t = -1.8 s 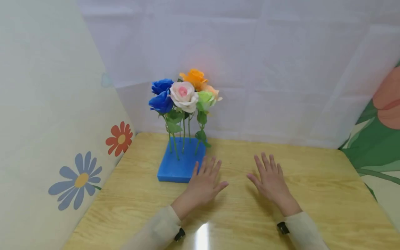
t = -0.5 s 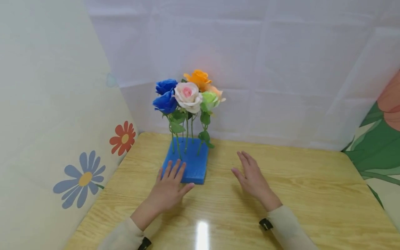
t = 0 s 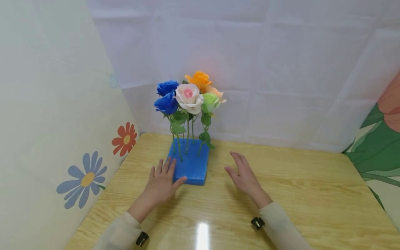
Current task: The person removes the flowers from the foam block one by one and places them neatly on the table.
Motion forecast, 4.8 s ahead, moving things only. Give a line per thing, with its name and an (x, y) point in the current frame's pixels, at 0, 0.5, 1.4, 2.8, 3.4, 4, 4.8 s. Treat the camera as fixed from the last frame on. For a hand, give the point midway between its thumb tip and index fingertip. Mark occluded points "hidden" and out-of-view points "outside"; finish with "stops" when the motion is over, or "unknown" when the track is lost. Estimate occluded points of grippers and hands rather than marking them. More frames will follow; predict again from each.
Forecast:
blue artificial rose: (167, 106) (167, 106) (167, 106) (167, 106) (167, 106) (165, 109) (167, 114)
right hand: (215, 158) (206, 158) (190, 159) (173, 152) (169, 151) stops

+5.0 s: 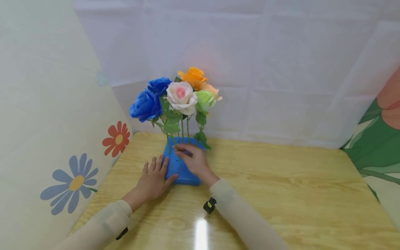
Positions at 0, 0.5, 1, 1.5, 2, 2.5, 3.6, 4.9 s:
blue artificial rose: (147, 108) (162, 106) (196, 98) (215, 97) (243, 97) (238, 101) (227, 113) (220, 133)
right hand: (164, 149) (173, 151) (186, 153) (198, 154) (206, 156) (209, 158) (203, 162) (197, 174)

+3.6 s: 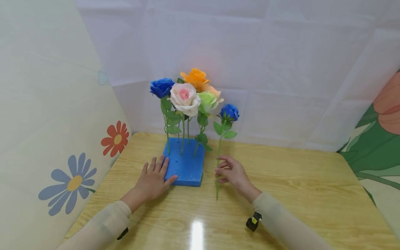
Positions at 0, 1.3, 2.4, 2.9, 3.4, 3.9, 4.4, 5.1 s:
blue artificial rose: (229, 115) (221, 134) (220, 139) (220, 140) (218, 141) stops
right hand: (203, 163) (197, 176) (197, 180) (197, 180) (198, 179) (198, 161) (193, 148) (186, 145)

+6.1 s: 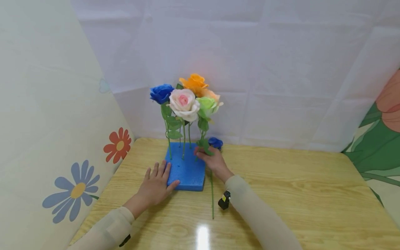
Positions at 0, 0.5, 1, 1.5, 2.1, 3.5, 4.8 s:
light green artificial rose: (208, 107) (214, 100) (221, 105) (228, 108) (237, 113) (242, 127) (238, 136)
right hand: (183, 151) (185, 147) (190, 154) (198, 159) (210, 167) (220, 178) (218, 184)

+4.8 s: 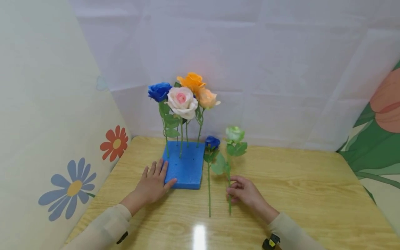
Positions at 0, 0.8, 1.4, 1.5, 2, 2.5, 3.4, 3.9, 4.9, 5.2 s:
light green artificial rose: (235, 135) (234, 143) (232, 146) stops
right hand: (215, 183) (214, 186) (214, 186) (214, 186) (215, 187) (215, 187) (204, 167) (194, 159) (178, 149) (174, 147)

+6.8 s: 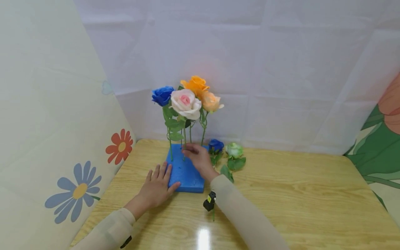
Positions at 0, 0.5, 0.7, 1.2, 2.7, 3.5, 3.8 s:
pale pink artificial rose: (186, 104) (189, 100) (187, 97) (192, 94) (228, 107) (244, 120) (247, 123)
right hand: (171, 148) (172, 144) (172, 144) (177, 150) (214, 174) (231, 183) (234, 186)

